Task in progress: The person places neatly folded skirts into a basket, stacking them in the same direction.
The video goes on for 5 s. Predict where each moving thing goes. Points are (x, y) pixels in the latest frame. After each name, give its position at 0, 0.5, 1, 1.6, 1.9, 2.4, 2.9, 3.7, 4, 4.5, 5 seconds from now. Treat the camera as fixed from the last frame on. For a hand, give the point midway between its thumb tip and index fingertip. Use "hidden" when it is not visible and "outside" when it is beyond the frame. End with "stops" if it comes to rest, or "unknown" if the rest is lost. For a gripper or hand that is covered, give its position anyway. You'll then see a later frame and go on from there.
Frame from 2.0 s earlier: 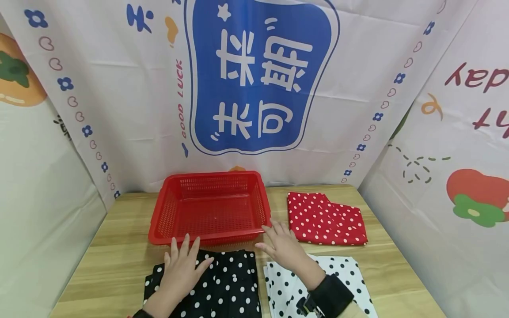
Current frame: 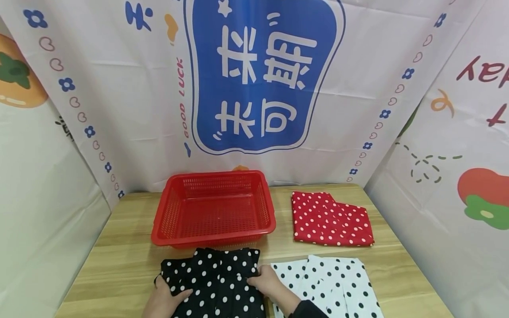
black polka-dot skirt: (215, 287) (220, 279) (223, 277) (227, 279) (226, 277) (226, 268) (223, 260) (221, 234) (220, 224) (221, 212) (223, 203)
right hand: (242, 279) (244, 265) (247, 262) (253, 260) (256, 255) (259, 244) (258, 236) (253, 214) (251, 206) (251, 197) (252, 190)

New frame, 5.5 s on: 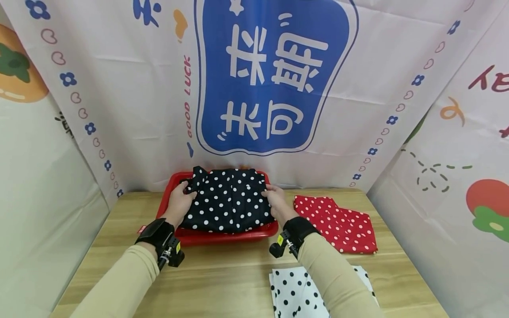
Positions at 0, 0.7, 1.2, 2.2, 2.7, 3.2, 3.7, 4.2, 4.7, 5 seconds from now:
left hand: (183, 187) (188, 196) (188, 202) (193, 215) (196, 217) (201, 230) (209, 242) (213, 253) (221, 267) (231, 276)
right hand: (256, 189) (247, 195) (249, 193) (267, 196) (271, 200) (277, 211) (286, 220) (296, 235) (309, 248) (319, 258)

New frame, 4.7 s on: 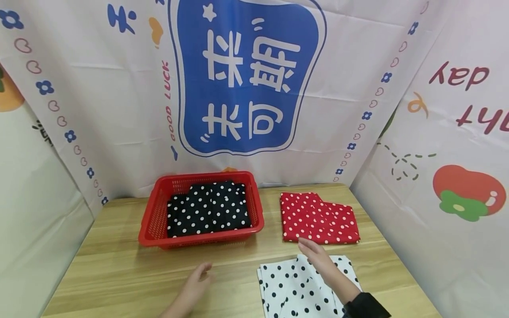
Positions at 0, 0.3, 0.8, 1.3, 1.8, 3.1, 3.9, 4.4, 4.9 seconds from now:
white polka-dot skirt: (309, 290) (309, 290) (309, 290) (309, 290) (309, 291) (268, 287) (254, 285) (247, 285) (246, 276)
left hand: (208, 265) (219, 274) (231, 281) (236, 283) (228, 281) (209, 282) (201, 287) (198, 290) unknown
right hand: (293, 241) (304, 250) (316, 262) (337, 274) (345, 284) (301, 276) (289, 273) (282, 270) (285, 255)

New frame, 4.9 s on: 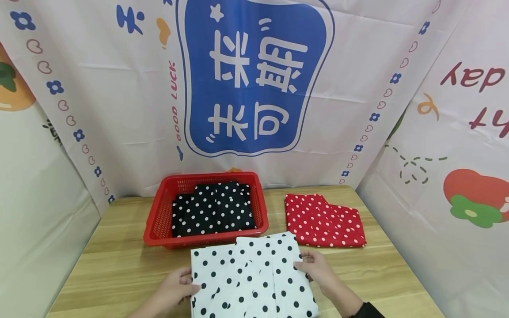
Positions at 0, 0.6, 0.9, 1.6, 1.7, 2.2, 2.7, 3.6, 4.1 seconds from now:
white polka-dot skirt: (250, 277) (247, 265) (240, 251) (223, 228) (220, 223) (215, 213) (212, 204) (215, 210) (215, 210)
right hand: (290, 258) (288, 240) (278, 227) (259, 207) (256, 204) (249, 194) (246, 190) (272, 199) (274, 206)

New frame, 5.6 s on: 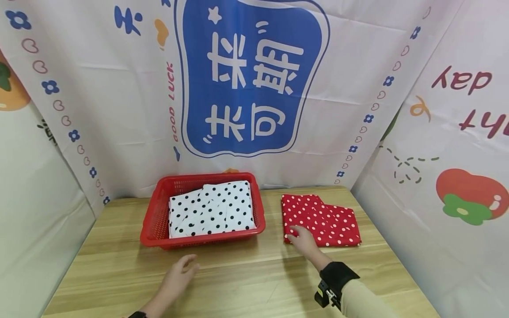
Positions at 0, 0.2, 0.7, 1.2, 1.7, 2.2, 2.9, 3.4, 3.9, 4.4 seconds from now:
red polka-dot skirt: (320, 222) (320, 222) (319, 222) (319, 229) (319, 233) (319, 242) (318, 247) (319, 252) (317, 258) (315, 264)
right hand: (282, 230) (285, 232) (289, 239) (290, 248) (291, 255) (290, 266) (293, 252) (293, 260) (290, 267) (288, 274)

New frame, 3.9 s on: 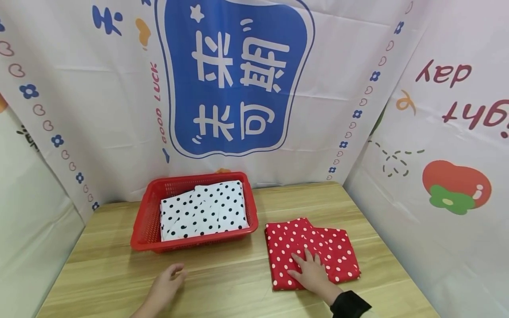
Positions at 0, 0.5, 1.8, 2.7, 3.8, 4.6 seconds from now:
red polka-dot skirt: (310, 254) (308, 260) (290, 271) (275, 273) (252, 279) (233, 282)
left hand: (179, 267) (178, 268) (181, 271) (184, 272) (184, 275) (178, 279)
right hand: (284, 264) (282, 271) (261, 286) (245, 290) (220, 300) unknown

